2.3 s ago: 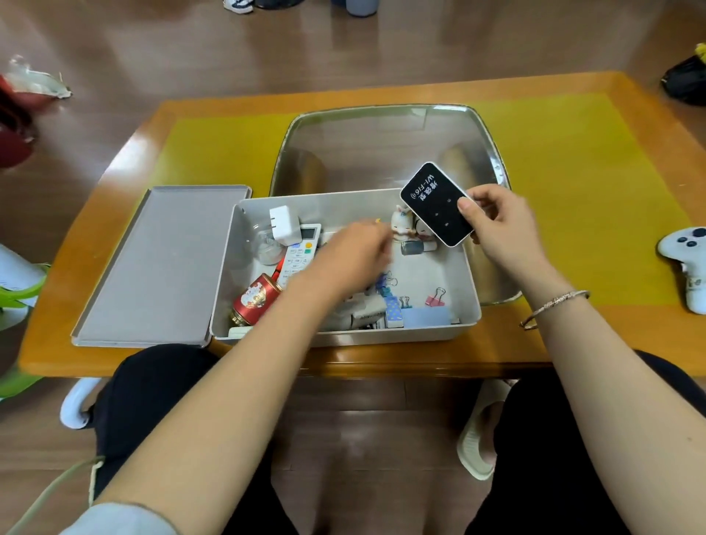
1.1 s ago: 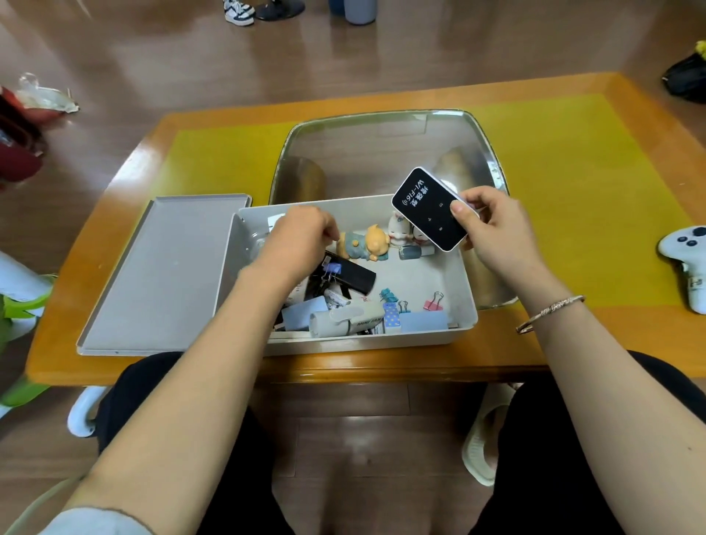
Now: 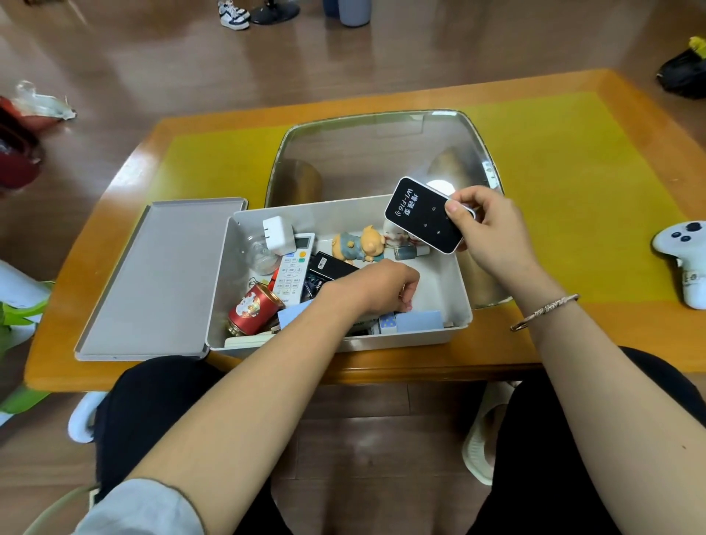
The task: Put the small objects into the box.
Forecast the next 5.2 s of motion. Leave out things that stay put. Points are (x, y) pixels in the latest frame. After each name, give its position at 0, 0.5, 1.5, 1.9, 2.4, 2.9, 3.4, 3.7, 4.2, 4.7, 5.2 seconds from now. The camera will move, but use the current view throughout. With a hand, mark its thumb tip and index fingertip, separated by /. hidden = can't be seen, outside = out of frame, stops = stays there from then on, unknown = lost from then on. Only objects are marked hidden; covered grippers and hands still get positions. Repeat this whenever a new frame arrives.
black pocket Wi-Fi device: (426, 215) (426, 213) (432, 203) (424, 212) (426, 222) (420, 255) (414, 272) (411, 269) (404, 283) (397, 283) (399, 269)
light blue charger: (419, 321) (419, 321) (399, 264) (334, 271) (254, 279) stops
slim black rectangular device: (332, 267) (332, 267) (332, 267) (332, 267) (332, 267) (321, 263) (318, 264) (320, 263) (310, 265) (311, 267) (313, 272)
left hand: (402, 304)/(403, 300) (293, 250)/(294, 248) (391, 279)/(390, 253) (274, 265)/(254, 239) (414, 317)/(401, 296) (389, 308)/(383, 283) (388, 311)/(379, 292) (397, 312)/(378, 294) (394, 309)/(379, 301) (385, 306)/(371, 301) (392, 310)/(391, 280)
right hand: (449, 201)/(446, 206) (450, 200)/(445, 204) (461, 191)/(455, 194) (451, 200)/(446, 204) (451, 206)/(446, 212) (430, 235)/(431, 236) (411, 251)/(417, 245) (419, 248)/(414, 243) (434, 256)/(415, 243) (410, 297)/(405, 279) (421, 284)/(410, 273)

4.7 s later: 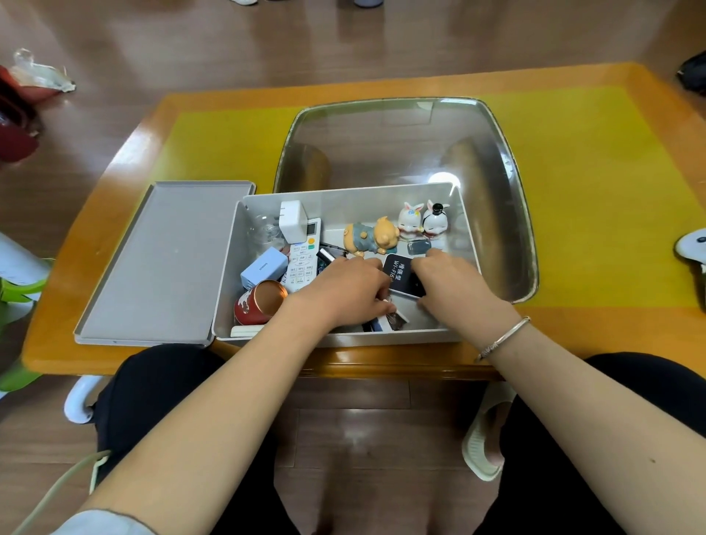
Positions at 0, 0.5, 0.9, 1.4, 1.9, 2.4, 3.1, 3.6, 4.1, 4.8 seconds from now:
black pocket Wi-Fi device: (411, 278) (415, 264) (417, 262) (418, 263) (417, 264) (411, 267) (405, 269) stops
gray handheld mini microscope: (357, 314) (357, 314) (357, 314) (357, 314) (357, 314) (357, 314) (354, 313) (337, 302) (354, 302) (359, 291)
blue patterned eraser: hidden hidden hidden hidden hidden hidden hidden (369, 288) (317, 264) (317, 264)
left hand: (398, 301)/(383, 295) (405, 305)/(403, 274) (408, 302)/(403, 263) (412, 305)/(400, 258) (405, 295)/(389, 276) (360, 264)/(361, 266) (306, 264)/(313, 245) (252, 253)/(237, 236) (237, 272)/(239, 225) (246, 259)/(232, 213)
right hand: (424, 293)/(419, 274) (436, 280)/(425, 267) (427, 295)/(414, 274) (414, 298)/(411, 268) (416, 286)/(403, 265) (406, 282)/(408, 259) (374, 324)/(391, 289) (352, 296)/(358, 275) (337, 265)/(332, 227) (356, 319)/(370, 296)

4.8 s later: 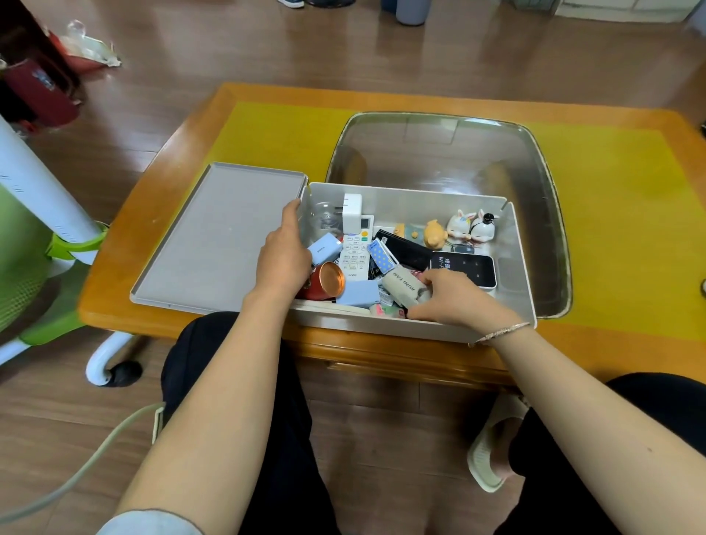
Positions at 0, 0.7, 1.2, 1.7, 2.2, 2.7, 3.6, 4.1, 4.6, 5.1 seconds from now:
light blue charger: (323, 249) (323, 249) (323, 249) (323, 249) (323, 249) (326, 241) (424, 253) (444, 252) (443, 256) (447, 262)
gray handheld mini microscope: (406, 288) (359, 265) (360, 263) (357, 262) (365, 265) (369, 267) (329, 257) stops
left hand: (305, 244)/(299, 199) (301, 245)/(296, 200) (303, 250)/(296, 196) (308, 248)/(296, 195) (308, 231)/(304, 197) (330, 246)/(316, 240) (415, 260)/(416, 234) (448, 268)/(440, 235) (420, 255)/(416, 232) (436, 266)/(416, 235)
right hand: (403, 313)/(415, 294) (369, 232)/(370, 239) (413, 318)/(435, 315) (372, 258)/(392, 250) (375, 269)/(382, 254) (381, 275)/(389, 258) (428, 276)/(421, 259) (440, 273)/(446, 238) (444, 273)/(449, 239) (459, 280)/(459, 246)

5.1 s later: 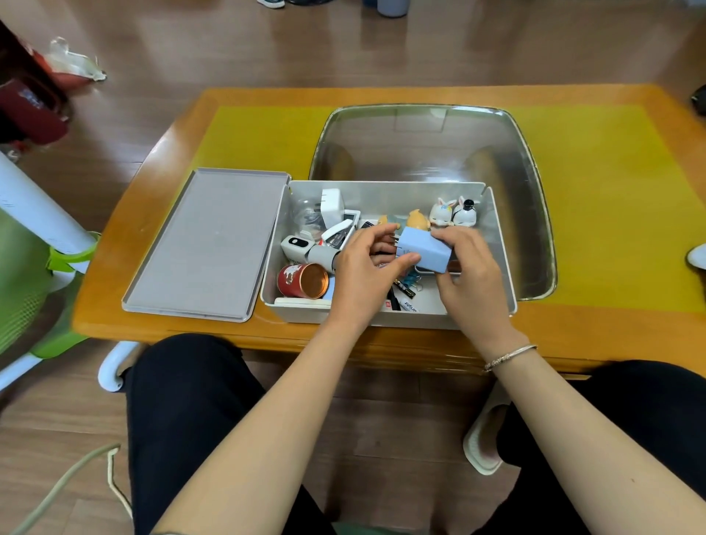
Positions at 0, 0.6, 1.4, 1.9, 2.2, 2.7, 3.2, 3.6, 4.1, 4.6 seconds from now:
light blue charger: (424, 249) (421, 254) (415, 243) (429, 249) (448, 242) (465, 281) (475, 295) stops
left hand: (414, 255)/(394, 226) (418, 255)/(396, 238) (410, 242)/(409, 242) (414, 241)/(424, 244) (439, 260)/(428, 238) (450, 320)/(429, 286) (450, 321)/(428, 287) (471, 315)/(474, 291) (472, 315)/(478, 289) (454, 279)/(451, 254)
right hand: (439, 267)/(436, 233) (438, 269)/(435, 240) (441, 251)/(435, 220) (410, 274)/(434, 219) (430, 261)/(461, 217) (457, 300)/(455, 250) (463, 290)/(457, 249) (495, 251)/(494, 233) (498, 250)/(492, 238) (489, 249)/(496, 214)

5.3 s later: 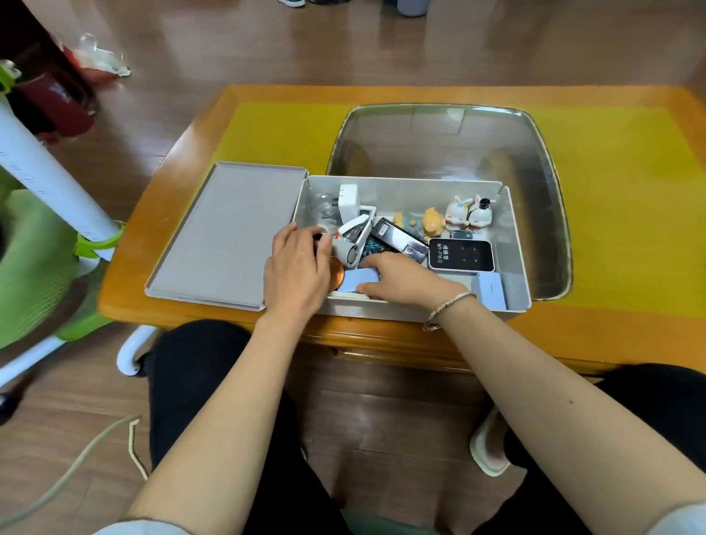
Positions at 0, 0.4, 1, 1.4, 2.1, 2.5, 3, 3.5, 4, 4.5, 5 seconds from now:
light blue charger: (359, 279) (357, 278) (396, 248) (367, 231) (362, 231) (363, 234) (363, 232) (414, 248) (435, 252) (434, 264) (438, 255)
left hand: (323, 234)/(319, 232) (330, 244)/(318, 231) (350, 237)/(331, 208) (365, 240)/(351, 214) (360, 244)/(346, 219) (363, 246)/(348, 220) (359, 251)/(350, 221) (409, 262)/(398, 221) (423, 256)/(416, 232) (421, 247)/(422, 248) (399, 258)/(418, 230)
right hand: (355, 286)/(356, 269) (355, 287)/(360, 272) (400, 265)/(397, 242) (446, 260)/(435, 252) (454, 281)/(445, 277) (427, 284)/(407, 276) (439, 281)/(422, 275) (431, 274)/(425, 229) (430, 274)/(434, 242) (423, 284)/(422, 239) (429, 272)/(436, 244)

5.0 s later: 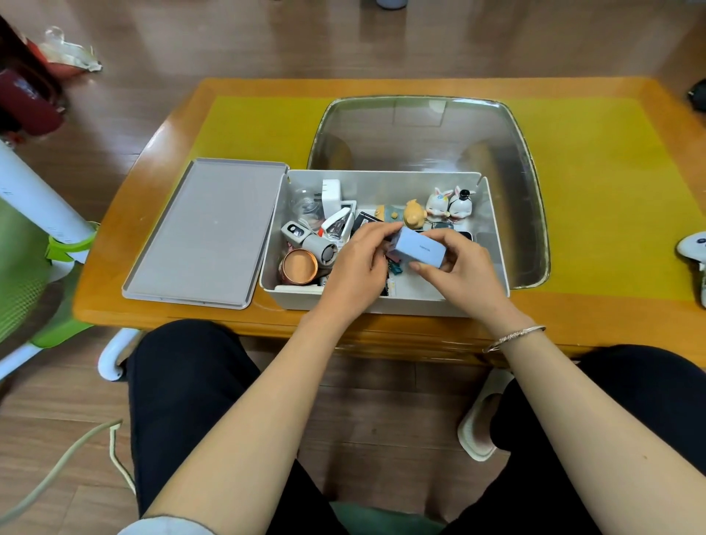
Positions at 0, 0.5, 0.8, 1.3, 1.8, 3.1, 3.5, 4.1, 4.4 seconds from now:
light blue charger: (419, 247) (414, 235) (420, 259) (404, 252) (404, 257) (446, 278) stops
left hand: (380, 251)/(398, 222) (407, 259)/(394, 239) (416, 287)/(416, 220) (406, 277)/(401, 234) (408, 282)/(402, 241) (464, 334)/(447, 289) (452, 304)/(454, 276) (454, 303)/(450, 282) (454, 302)/(449, 282)
right hand: (410, 264)/(416, 236) (430, 237)/(422, 223) (425, 243)/(426, 224) (469, 248)/(462, 241) (455, 283)/(472, 258) (491, 256)/(472, 248) (495, 257)/(466, 247) (488, 267)/(456, 257) (483, 267)/(458, 257)

